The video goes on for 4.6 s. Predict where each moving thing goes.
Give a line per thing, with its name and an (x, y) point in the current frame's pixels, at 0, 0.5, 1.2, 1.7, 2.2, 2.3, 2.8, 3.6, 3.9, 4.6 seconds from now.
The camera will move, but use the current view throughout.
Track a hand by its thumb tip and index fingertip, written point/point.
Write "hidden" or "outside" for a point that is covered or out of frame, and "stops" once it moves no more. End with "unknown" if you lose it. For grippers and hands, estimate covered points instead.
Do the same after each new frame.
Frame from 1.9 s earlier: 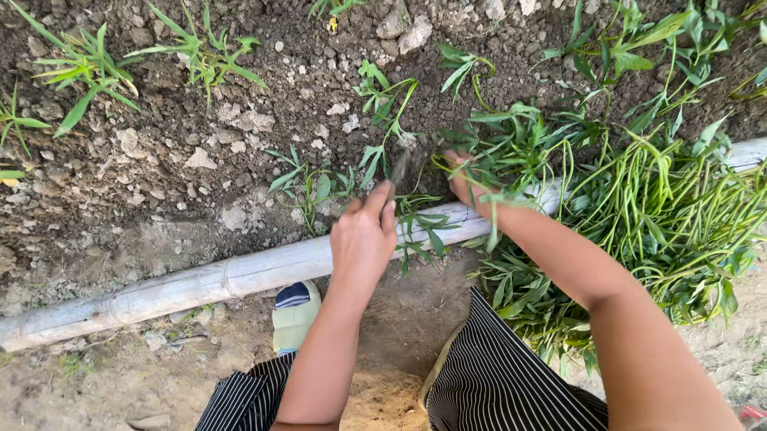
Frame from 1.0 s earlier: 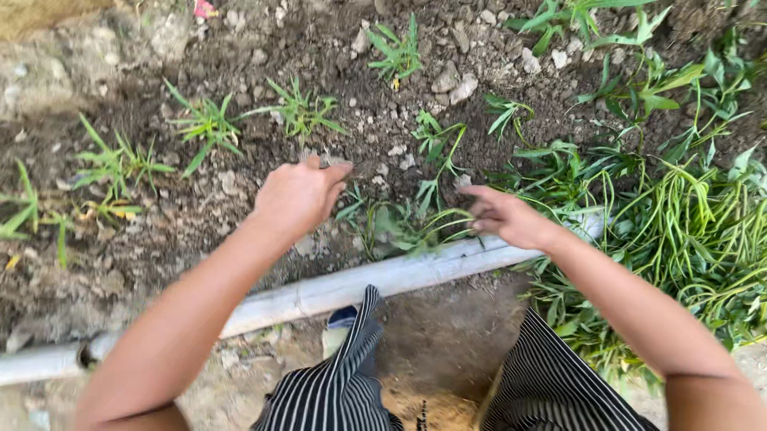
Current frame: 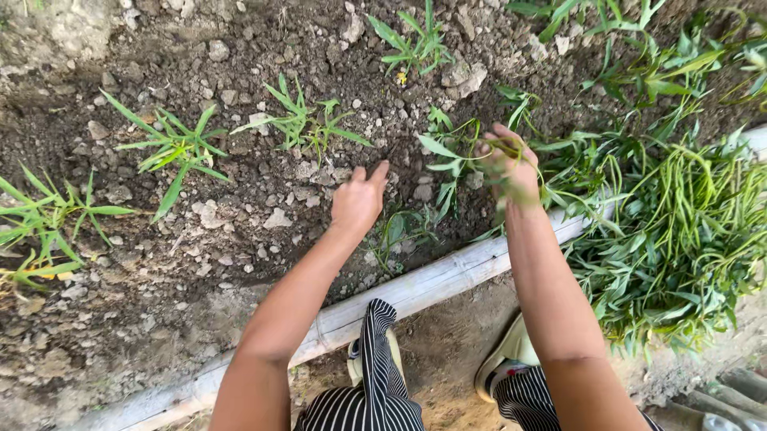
small digging knife: (382, 168) (392, 166) (366, 158) (370, 170) (362, 173) (361, 171) (353, 172) (372, 154) (359, 160) (381, 131)
leafy cutting with thin stem: (485, 156) (460, 159) (442, 143) (391, 179) (392, 184) (394, 187) (389, 179) (388, 179) (389, 183) (397, 187)
left hand: (381, 179)/(386, 157) (385, 187)/(388, 168) (353, 194)/(353, 173) (360, 202)/(357, 181) (359, 183)/(357, 165) (351, 192)/(347, 170) (341, 201)/(338, 179) (366, 180)/(368, 161) (347, 197)/(347, 173) (372, 155)/(375, 132)
right hand: (491, 143)/(498, 127) (439, 147)/(442, 138) (443, 118)/(436, 119) (399, 144)/(392, 139) (399, 153)/(399, 136) (410, 167)/(416, 149) (402, 167)/(408, 149) (390, 147)/(392, 134) (386, 153)/(388, 142) (416, 159)/(422, 127)

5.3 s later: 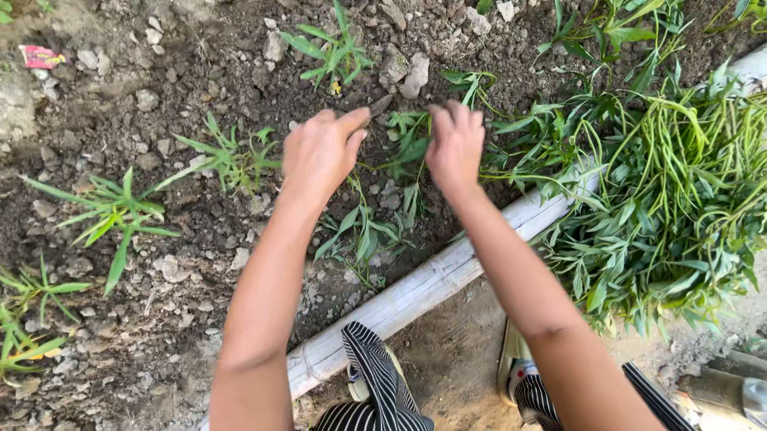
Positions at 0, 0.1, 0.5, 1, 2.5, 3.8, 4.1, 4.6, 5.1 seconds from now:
small digging knife: (372, 111) (369, 102) (364, 81) (338, 138) (268, 268) (344, 281) (382, 272) (393, 255) (399, 257)
dark green leafy cutting: (372, 248) (372, 248) (372, 248) (372, 248) (380, 241) (463, 202) (490, 213) (518, 204) (505, 211)
large pale dirt clod: (415, 75) (415, 75) (415, 75) (465, 24) hidden hidden hidden hidden hidden
left hand: (362, 135)/(364, 115) (353, 140)/(357, 119) (351, 117)/(351, 90) (329, 169)/(325, 143) (262, 287)/(247, 261) (350, 278)/(350, 265) (365, 267)/(372, 265) (383, 258)/(385, 255) (384, 252)/(393, 248)
right hand: (435, 135)/(429, 110) (438, 97)/(438, 84) (428, 93)/(428, 51) (445, 51)/(443, 38) (357, 274)/(374, 271) (464, 216)/(467, 202) (498, 207)/(498, 200) (519, 218)/(517, 204) (504, 212)/(506, 197)

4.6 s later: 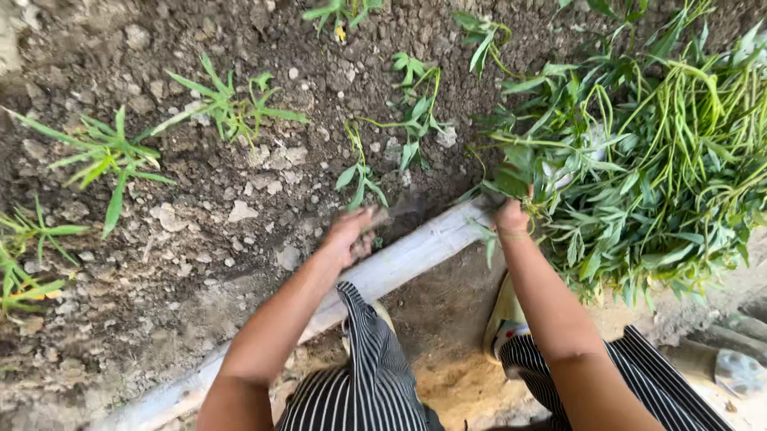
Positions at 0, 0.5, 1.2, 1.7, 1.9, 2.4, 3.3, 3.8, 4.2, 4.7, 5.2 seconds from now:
small digging knife: (383, 215) (390, 218) (336, 251) (343, 231) (364, 213) (349, 236) (330, 240) (356, 228) (340, 232) (354, 218) (342, 231)
dark green leafy cutting: (512, 177) (495, 183) (450, 183) (447, 188) (452, 173) (461, 162) (416, 150) (418, 181) (400, 182) (393, 186) (387, 191)
left hand: (373, 217)/(375, 215) (375, 211)/(383, 209) (322, 266)/(324, 251) (330, 236)/(332, 228) (358, 229)/(360, 214) (344, 248)/(348, 232) (318, 255)/(317, 237) (342, 230)/(346, 221) (328, 247)/(328, 231) (351, 234)/(351, 218) (340, 242)/(336, 226)
right hand: (513, 188)/(511, 173) (498, 176)/(501, 162) (455, 186)/(458, 166) (453, 182)/(451, 167) (455, 182)/(457, 166) (472, 168)/(455, 165) (414, 188)/(415, 181) (427, 199)/(425, 198) (415, 190)/(412, 181) (406, 186)/(400, 172) (401, 187)/(394, 178)

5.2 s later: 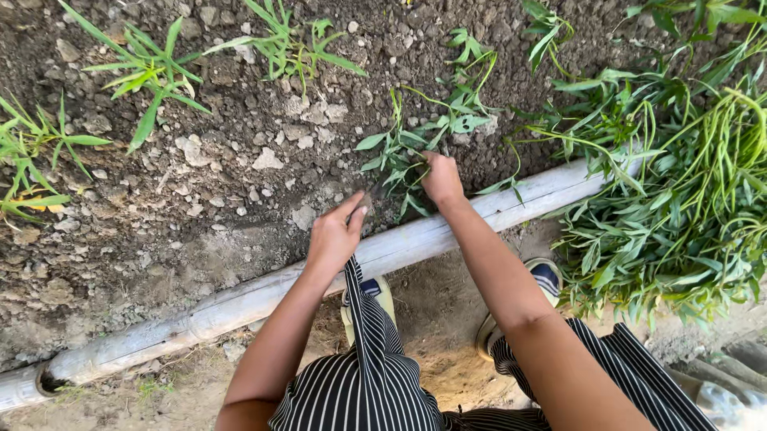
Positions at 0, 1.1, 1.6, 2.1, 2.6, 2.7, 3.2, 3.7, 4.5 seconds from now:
small digging knife: (366, 201) (316, 197) (325, 221) (265, 249) (313, 217) (315, 213) (285, 218) (317, 229) (315, 242)
dark green leafy cutting: (410, 171) (391, 184) stops
left hand: (362, 211)/(360, 194) (305, 210)/(304, 197) (312, 222)/(315, 221) (255, 267)/(255, 249) (296, 214)/(305, 212) (306, 220)/(306, 216) (281, 227)/(281, 220) (300, 230)/(308, 228) (299, 252)/(307, 246)
right hand: (426, 170)/(420, 159) (375, 222)/(364, 214) (398, 194)/(367, 180) (369, 157)/(357, 155) (374, 199)/(325, 180) (355, 183)/(329, 177) (318, 164)/(307, 157) (382, 211)/(374, 208) (383, 174)/(381, 172)

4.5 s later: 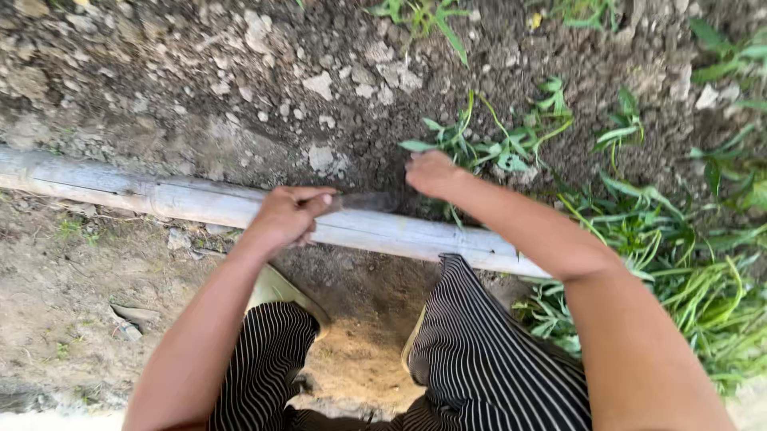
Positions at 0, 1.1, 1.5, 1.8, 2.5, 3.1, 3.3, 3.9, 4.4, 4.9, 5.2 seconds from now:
small digging knife: (344, 201) (324, 200) (309, 185) (316, 185) (303, 172) (298, 161) (273, 173) (327, 120) (296, 80) (327, 78) (322, 83)
left hand: (326, 201)/(332, 200) (316, 196)/(316, 194) (291, 175)/(302, 180) (304, 203)/(303, 200) (291, 172)/(291, 163) (290, 161)/(289, 163) (261, 168)/(270, 172) (324, 120)/(322, 109) (292, 89)/(288, 73) (329, 110)/(327, 86) (324, 104)/(321, 87)
right hand: (427, 179)/(425, 177) (411, 216)/(385, 198) (397, 179)/(389, 166) (394, 163)/(383, 140) (397, 159)/(372, 158) (358, 191)/(347, 145) (365, 188)/(349, 153) (363, 146)/(360, 106) (386, 140)/(362, 127) (412, 86)/(403, 66) (407, 95)/(419, 81)

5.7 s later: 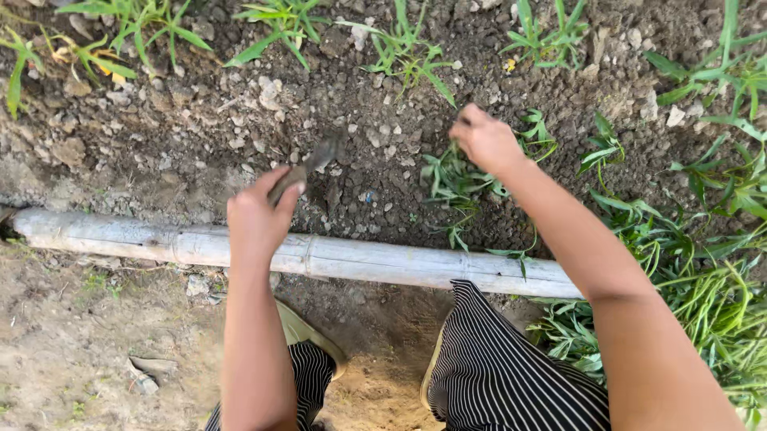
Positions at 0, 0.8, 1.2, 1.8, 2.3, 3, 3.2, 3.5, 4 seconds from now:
small digging knife: (307, 168) (413, 175) (419, 161) (392, 208) (415, 211) (337, 161) (332, 142) (320, 151) (303, 149)
leafy cutting with thin stem: (449, 168) (470, 128) (454, 142) (447, 175) stops
dark green leafy cutting: (458, 213) (458, 213) (458, 213) (439, 227) (457, 240) (401, 214) stops
left hand: (299, 185)/(285, 167) (405, 184)/(396, 171) (417, 170)/(411, 158) (375, 221)/(381, 204) (402, 226)/(408, 212) (316, 178)/(318, 159) (320, 161)/(322, 142) (321, 159)/(321, 140) (303, 155)/(302, 137)
right hand: (463, 143)/(457, 137) (462, 118)/(461, 113) (455, 137)/(454, 124) (454, 240)/(454, 229) (469, 235)/(471, 224) (396, 164)/(422, 125) (403, 169)/(414, 144) (406, 167)/(414, 143) (390, 173)/(395, 154)

